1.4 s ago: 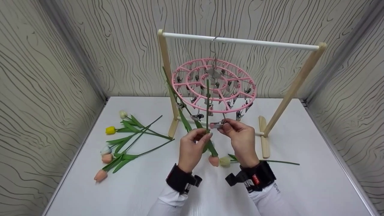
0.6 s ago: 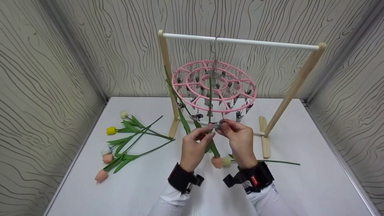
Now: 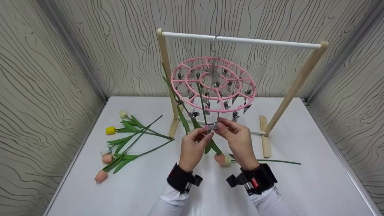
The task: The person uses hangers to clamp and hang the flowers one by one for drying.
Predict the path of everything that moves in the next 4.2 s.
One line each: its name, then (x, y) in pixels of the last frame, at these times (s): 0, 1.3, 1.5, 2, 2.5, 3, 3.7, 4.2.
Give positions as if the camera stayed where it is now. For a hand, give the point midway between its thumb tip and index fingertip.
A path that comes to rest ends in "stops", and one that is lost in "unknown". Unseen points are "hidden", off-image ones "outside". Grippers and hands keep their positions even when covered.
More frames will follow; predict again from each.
peach tulip: (208, 128) (199, 128) (199, 128) (198, 124) stops
cream tulip: (260, 160) (260, 160) (260, 160) (260, 160) (260, 160) (259, 163) (265, 157) (271, 152)
left hand: (216, 137) (209, 136) (205, 135) (199, 156) (203, 169) (202, 171) (205, 169) (217, 167)
right hand: (224, 127) (266, 159) (273, 164) (285, 169) (282, 168) (279, 173) (282, 166) (284, 161)

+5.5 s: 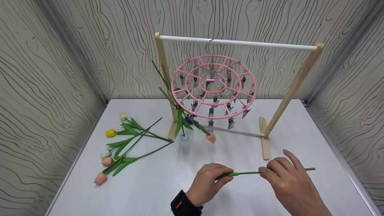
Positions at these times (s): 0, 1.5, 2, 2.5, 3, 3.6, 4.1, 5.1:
cream tulip: (249, 173) (204, 140) (201, 131) stops
left hand: (238, 180) (210, 157) (208, 148) (206, 144) (207, 144) (210, 144) stops
right hand: (266, 179) (218, 131) (214, 134) (214, 136) (220, 128) (219, 128) (217, 129) (241, 151)

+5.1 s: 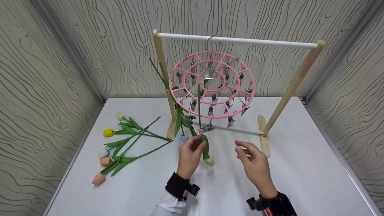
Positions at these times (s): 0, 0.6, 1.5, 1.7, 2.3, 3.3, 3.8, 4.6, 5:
cream tulip: (200, 129) (218, 127) stops
peach tulip: (136, 158) (136, 158) (136, 158) (138, 157) hidden (175, 161) (201, 161) (226, 158) (235, 159)
peach tulip: (121, 157) (121, 157) (121, 157) (121, 157) hidden (171, 173) (178, 172) stops
left hand: (209, 145) (203, 146) (151, 154) (150, 157) unknown
right hand: (240, 150) (262, 162) (285, 170) (285, 171) (283, 174) (272, 177) (254, 176) (228, 171) (235, 173)

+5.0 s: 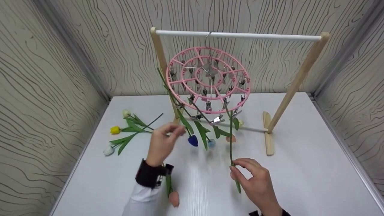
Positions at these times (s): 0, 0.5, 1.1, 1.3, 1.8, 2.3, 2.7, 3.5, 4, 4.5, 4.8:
peach tulip: (232, 157) (237, 156) (240, 154) (241, 155) (241, 154) (241, 154) (236, 147) (231, 128) stops
left hand: (189, 134) (170, 95) (180, 99) (182, 106) (191, 119) (201, 124) (212, 126) (220, 128) stops
right hand: (236, 171) (241, 171) (244, 170) (245, 170) (245, 171) (244, 170) (240, 165) (234, 145) (233, 142) stops

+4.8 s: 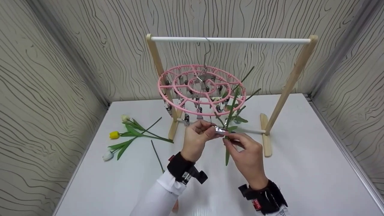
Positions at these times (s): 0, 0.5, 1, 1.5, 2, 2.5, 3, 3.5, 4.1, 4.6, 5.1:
peach tulip: (227, 131) (224, 129) (220, 125) (205, 128) stops
peach tulip: (163, 171) (163, 171) (163, 171) (163, 171) (163, 171) (163, 171) (136, 175) (136, 175) (128, 171) (161, 174) (191, 178)
left hand: (220, 133) (219, 128) (214, 127) (205, 136) (182, 149) (167, 167) (169, 175) (171, 178) (180, 174) (200, 176) (219, 178)
right hand: (229, 143) (234, 147) (245, 155) (254, 162) (262, 168) (262, 171) (255, 177) (252, 178) (245, 182) (231, 185) (225, 184)

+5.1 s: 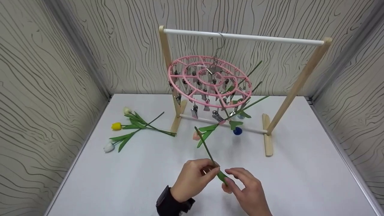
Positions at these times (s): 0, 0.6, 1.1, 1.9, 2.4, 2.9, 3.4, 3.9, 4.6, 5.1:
peach tulip: (216, 166) (227, 165) (232, 165) (233, 164) (234, 163) (238, 140) (236, 129) (235, 127) stops
left hand: (224, 174) (227, 170) (192, 133) (202, 114) (211, 121) (216, 121) (218, 125) stops
right hand: (229, 179) (231, 179) (236, 180) (238, 180) (237, 177) (238, 156) (235, 149) (233, 147) (231, 146) (230, 145)

